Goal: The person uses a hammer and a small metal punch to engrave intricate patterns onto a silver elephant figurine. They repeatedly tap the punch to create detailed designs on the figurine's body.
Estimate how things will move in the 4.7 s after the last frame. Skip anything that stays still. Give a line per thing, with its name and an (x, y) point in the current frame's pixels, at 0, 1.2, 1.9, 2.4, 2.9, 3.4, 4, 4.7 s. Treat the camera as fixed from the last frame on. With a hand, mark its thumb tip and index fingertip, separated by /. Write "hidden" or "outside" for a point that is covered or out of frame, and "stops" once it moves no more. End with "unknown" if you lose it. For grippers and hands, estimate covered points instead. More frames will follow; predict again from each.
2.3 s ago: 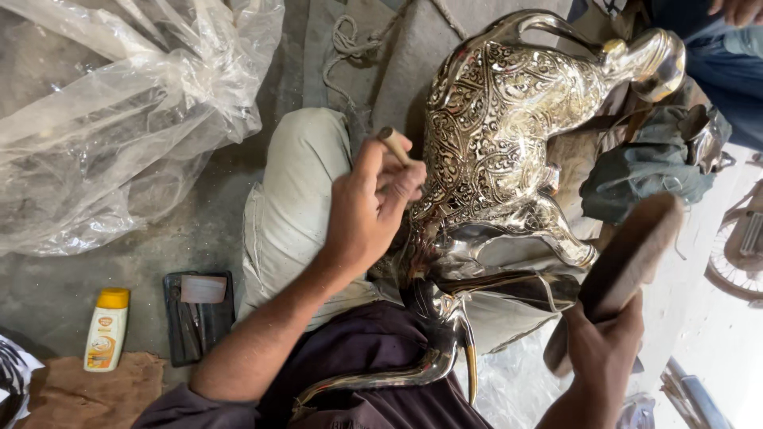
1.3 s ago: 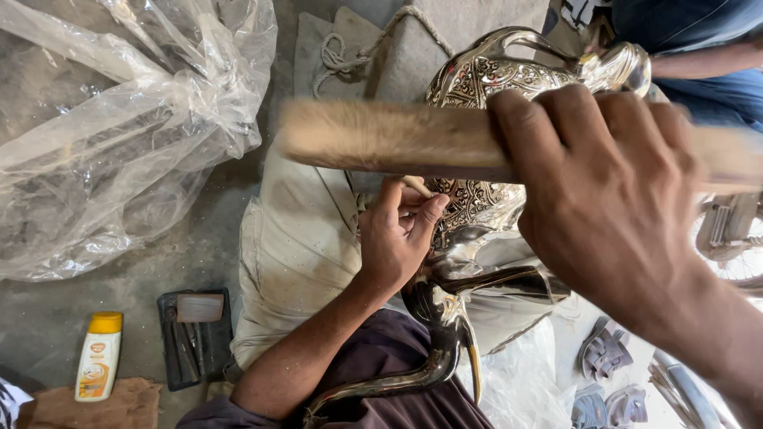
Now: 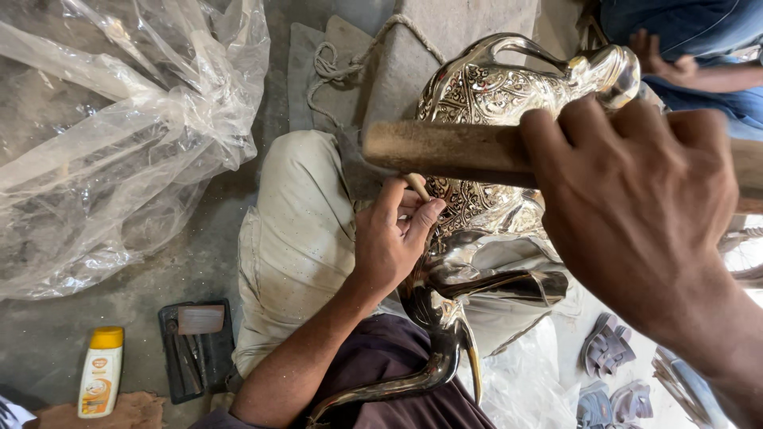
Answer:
wooden mallet stick: (572, 158) (504, 140) (584, 199) (616, 224) (658, 197) (655, 202) (664, 204) (617, 241)
small metal punch: (422, 191) (394, 199) (439, 175) (490, 206) (489, 204) (490, 207) (498, 210) (489, 224)
left hand: (438, 198)/(424, 187) (416, 199)/(400, 199) (442, 198)/(438, 171) (475, 221)/(497, 195) (467, 220)/(499, 194) (468, 221)/(501, 193) (473, 223)/(502, 199) (467, 208)/(490, 210)
right hand: (546, 138)/(552, 127) (471, 115)/(470, 87) (594, 223)/(614, 174) (619, 221)/(621, 201) (612, 238)/(639, 209) (612, 245)/(638, 210) (620, 248)/(637, 216) (616, 233)/(628, 221)

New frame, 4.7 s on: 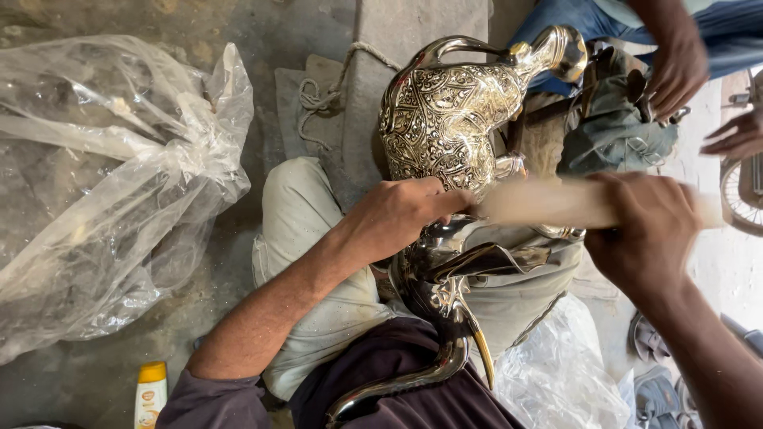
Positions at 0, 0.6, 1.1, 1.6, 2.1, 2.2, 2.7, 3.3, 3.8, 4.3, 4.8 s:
wooden mallet stick: (596, 203) (589, 154) (659, 110) (619, 133) (605, 184) (591, 153) (614, 155) (705, 192) (592, 281) (581, 282) (686, 243)
small metal punch: (465, 211) (436, 196) (439, 193) (442, 192) (440, 193) (440, 193) (433, 187) (455, 196) (309, 254) (310, 250) (369, 198)
left hand: (441, 200)/(462, 198) (436, 205)/(440, 180) (437, 208)/(446, 182) (440, 205)/(451, 177) (441, 207)/(450, 179) (440, 208)/(449, 182) (433, 204)/(445, 184) (433, 205)/(453, 188) (330, 255)/(319, 243) (330, 252)/(314, 235) (379, 198)/(363, 193)
right hand: (594, 195)/(602, 180) (593, 177)/(599, 146) (597, 174)/(609, 138) (597, 194)/(600, 151) (584, 183)/(597, 142) (581, 181)/(593, 139) (597, 192)/(601, 150) (598, 198)/(613, 177) (559, 272)/(566, 276) (553, 272)/(556, 271) (628, 257)/(702, 239)

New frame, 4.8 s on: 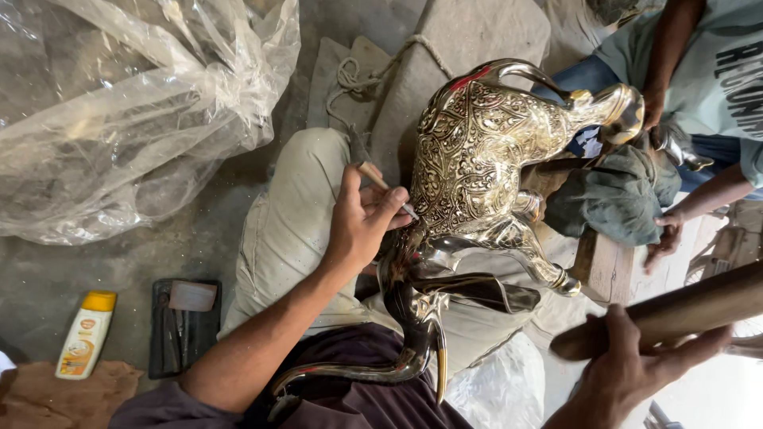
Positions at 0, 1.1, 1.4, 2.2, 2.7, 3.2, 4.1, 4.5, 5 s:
wooden mallet stick: (668, 317) (462, 93) (473, 98) (456, 95) (495, 128) (514, 162) (508, 180) (473, 163) (512, 146)
small metal punch: (387, 189) (388, 190) (392, 183) (398, 191) (409, 207) hidden hidden hidden hidden
black power bank with white cable: hidden hidden hidden hidden outside outside hidden hidden (191, 345)
left hand: (398, 192)/(383, 183) (399, 191)/(389, 186) (403, 187)/(393, 181) (410, 189)/(399, 183) (427, 218)/(417, 210) outside (214, 310)/(206, 305) (225, 389)/(216, 390) (208, 338)/(198, 332)
right hand: (611, 316)/(681, 318) (438, 115)/(448, 93) (434, 123)/(450, 93) (471, 101)/(463, 55) (483, 128)/(480, 100) (535, 219)/(550, 198) (541, 219)/(537, 187) (519, 199)/(516, 178) (532, 194)/(536, 158)

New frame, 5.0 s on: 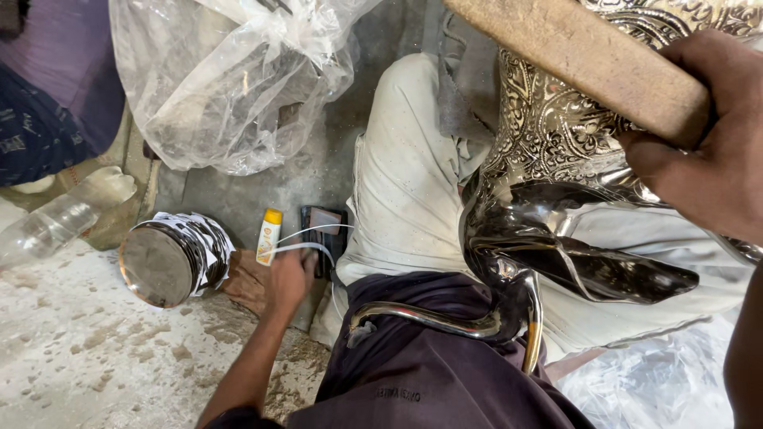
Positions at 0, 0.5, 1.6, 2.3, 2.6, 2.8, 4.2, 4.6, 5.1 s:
wooden mallet stick: (602, 66) (605, 61) (566, 95) (579, 72) (576, 71) (583, 57) (579, 53) (582, 66) (581, 70)
small metal punch: hidden hidden hidden hidden (432, 142) (463, 129) (468, 138) stops
left hand: (311, 261)/(306, 254) (296, 233)/(293, 224) (322, 301)/(325, 270) (338, 221)/(337, 213) (440, 157)/(439, 152) (474, 142)/(472, 126) (478, 144)/(471, 144) (481, 145)/(474, 143) (483, 149)/(472, 150)
right hand: (632, 138)/(646, 80) (638, 129)/(656, 66) (632, 165)/(640, 112) (596, 157)/(623, 103) (583, 160)/(625, 96) (586, 151)/(637, 74) (548, 29)/(573, 29) (578, 43)/(592, 43) (610, 59)/(604, 47)

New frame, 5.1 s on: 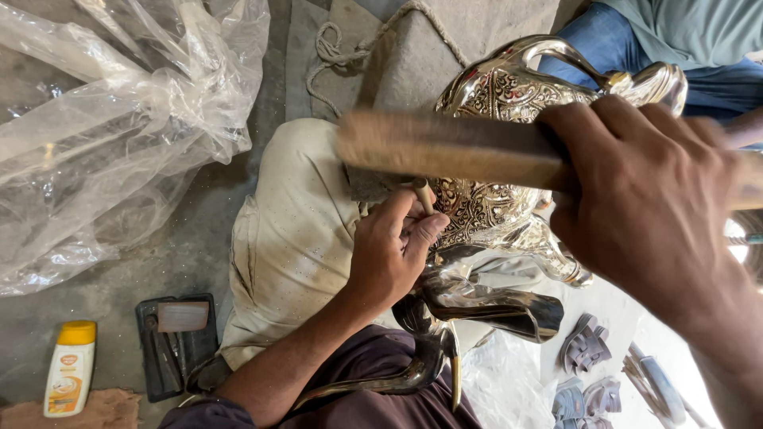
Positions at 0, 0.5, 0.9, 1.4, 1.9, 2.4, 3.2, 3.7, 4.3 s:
wooden mallet stick: (542, 157) (543, 180) (546, 189) (546, 183) (550, 211) (568, 228) (614, 227) (673, 168) (643, 168)
small metal punch: (427, 201) (434, 209) (439, 213) (444, 212) (451, 227) (425, 206) (449, 220) (455, 219) (451, 224)
left hand: (444, 216)/(428, 215) (448, 220)/(437, 212) (452, 226)/(443, 210) (459, 233)/(448, 217) (468, 235)/(459, 211) (443, 222)/(433, 209) (454, 247)/(454, 213) (458, 244)/(460, 212) (453, 249)/(460, 214)
right hand: (571, 154)/(561, 142) (570, 170)/(569, 156) (585, 194)/(585, 170) (591, 210)/(592, 177) (594, 219)/(593, 190) (616, 254)/(622, 217) (624, 259)/(649, 227) (621, 233)/(648, 185) (608, 233)/(635, 183)

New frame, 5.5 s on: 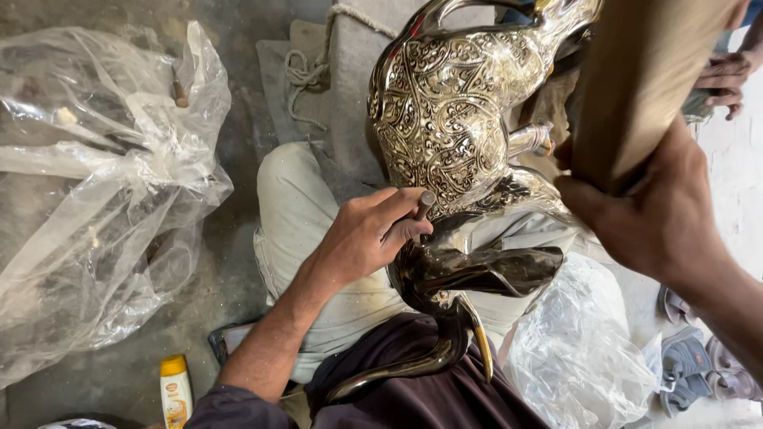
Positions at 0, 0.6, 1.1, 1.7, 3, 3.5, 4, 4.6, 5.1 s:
wooden mallet stick: (644, 89) (568, 170) (560, 171) (587, 118) (596, 130) (565, 174) (586, 188) (676, 130) (666, 157)
small metal punch: (423, 209) (421, 212) (410, 198) (425, 205) (431, 198) (435, 197) (433, 208) (446, 194) (447, 197)
left hand: (431, 234)/(425, 198) (431, 229)/(431, 195) (422, 220)/(415, 200) (433, 226)/(430, 191) (438, 223)/(435, 186) (443, 223)/(439, 188) (442, 226)/(443, 187) (437, 222)/(448, 183) (435, 224)/(448, 187)
right hand: (569, 170)/(575, 133) (577, 171)/(573, 145) (606, 195)/(597, 128) (588, 169)/(596, 137) (602, 187)/(614, 130) (605, 189)/(600, 151) (596, 197)/(606, 160) (597, 201)/(608, 177) (591, 192)/(608, 163)

